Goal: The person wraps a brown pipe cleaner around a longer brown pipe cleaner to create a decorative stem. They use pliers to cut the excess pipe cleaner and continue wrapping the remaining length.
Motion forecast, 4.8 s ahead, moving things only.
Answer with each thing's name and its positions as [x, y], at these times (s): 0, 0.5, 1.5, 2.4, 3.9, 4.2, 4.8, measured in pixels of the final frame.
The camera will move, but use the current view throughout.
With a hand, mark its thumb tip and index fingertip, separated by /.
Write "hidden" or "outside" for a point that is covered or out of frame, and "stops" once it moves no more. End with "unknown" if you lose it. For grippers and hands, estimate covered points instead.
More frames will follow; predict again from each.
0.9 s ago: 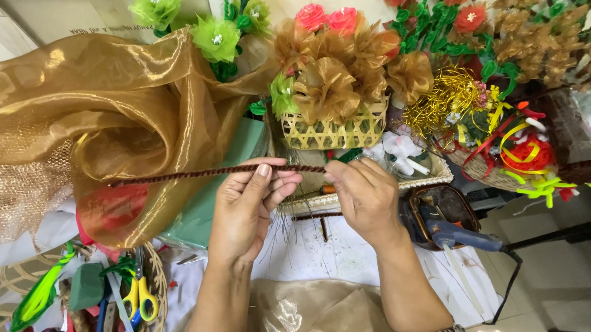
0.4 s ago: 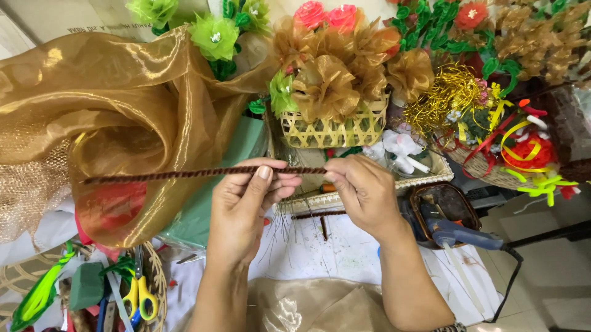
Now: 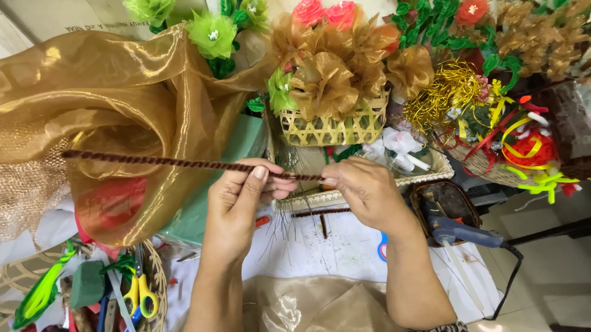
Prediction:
long brown pipe cleaner stem: [201, 164] [205, 163] [226, 163] [233, 178] [236, 155] [238, 154] [242, 157]
left hand: [264, 169]/[281, 170] [268, 163]/[283, 162] [295, 167]/[308, 168] [292, 164]/[303, 154] [279, 160]/[298, 156] [262, 159]/[284, 165] [263, 159]/[285, 154]
right hand: [335, 178]/[325, 174] [326, 173]/[318, 174] [319, 175]/[321, 183] [324, 174]/[318, 168] [321, 179]/[328, 192] [320, 182]/[326, 194] [318, 179]/[315, 167]

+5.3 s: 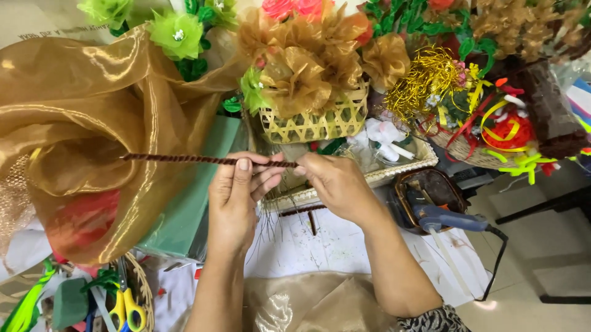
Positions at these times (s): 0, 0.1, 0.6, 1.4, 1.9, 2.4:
long brown pipe cleaner stem: [214, 160] [213, 160] [211, 160] [213, 182] [318, 165] [330, 185]
left hand: [242, 160]/[264, 160] [241, 159]/[264, 160] [218, 160]/[243, 155] [187, 177]/[215, 164] [212, 188]/[220, 153] outside
right hand: [300, 167]/[301, 175] [300, 167]/[301, 175] [300, 171]/[301, 179] [312, 203]/[316, 203] [365, 226]/[347, 202] [371, 226]/[363, 212]

